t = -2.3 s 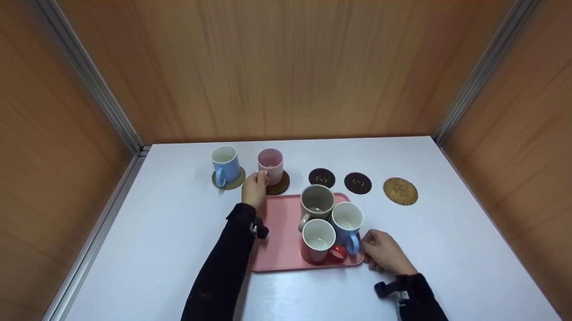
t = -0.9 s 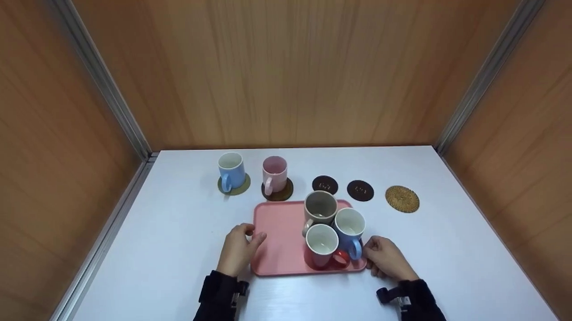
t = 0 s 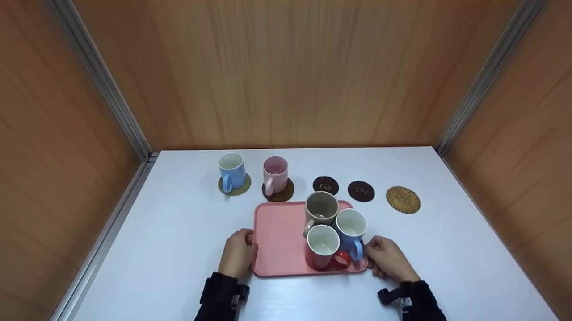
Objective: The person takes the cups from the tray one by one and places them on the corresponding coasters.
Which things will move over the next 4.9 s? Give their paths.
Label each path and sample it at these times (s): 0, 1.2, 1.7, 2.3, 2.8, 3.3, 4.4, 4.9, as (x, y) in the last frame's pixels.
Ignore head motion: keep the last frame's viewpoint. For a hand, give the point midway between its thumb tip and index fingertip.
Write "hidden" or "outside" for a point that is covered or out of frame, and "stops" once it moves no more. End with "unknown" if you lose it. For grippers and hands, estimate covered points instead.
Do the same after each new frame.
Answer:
blue mug: (349, 231) (349, 231) (349, 231) (350, 231) (350, 232) (350, 232) (369, 204) (341, 171)
right hand: (360, 251) (356, 253) (354, 252) (352, 252) (353, 252) (354, 255) (374, 224) (350, 186)

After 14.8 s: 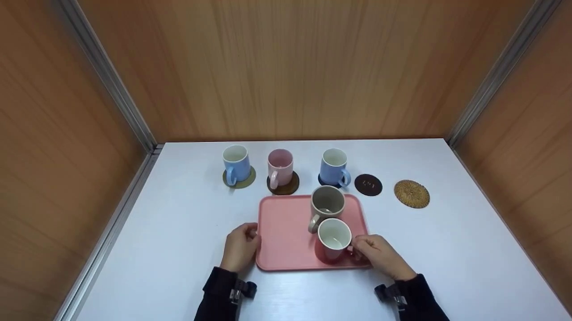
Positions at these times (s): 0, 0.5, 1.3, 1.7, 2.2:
red mug: (333, 240) (333, 240) (331, 239) (331, 239) (344, 226)
right hand: (351, 249) (353, 250) (343, 256) (344, 258) (363, 245)

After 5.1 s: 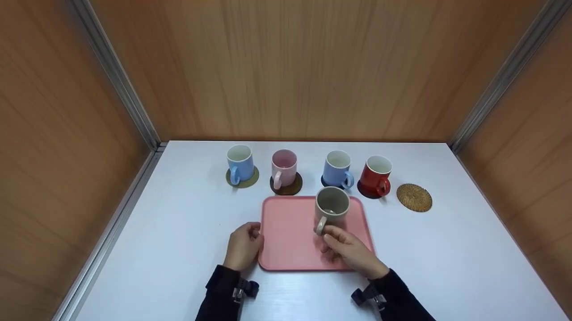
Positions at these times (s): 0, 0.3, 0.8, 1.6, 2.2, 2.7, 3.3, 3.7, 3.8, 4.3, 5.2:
gray-beige mug: (332, 208) (330, 210) (332, 214) (333, 217) (335, 219) (335, 218) (336, 219) stops
right hand: (316, 234) (319, 237) (335, 239) (345, 237) (347, 234) (347, 233) (352, 236) (353, 237) (353, 238) (351, 240) (353, 243)

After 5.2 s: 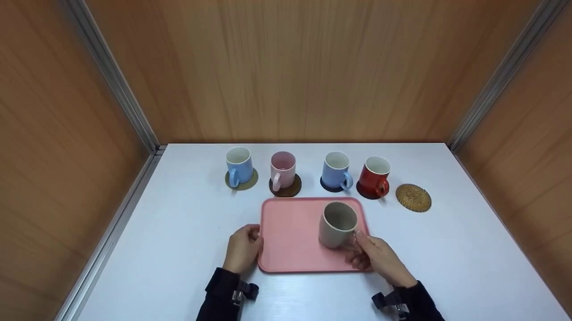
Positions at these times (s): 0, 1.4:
gray-beige mug: (338, 224) (423, 181)
right hand: (352, 244) (425, 198)

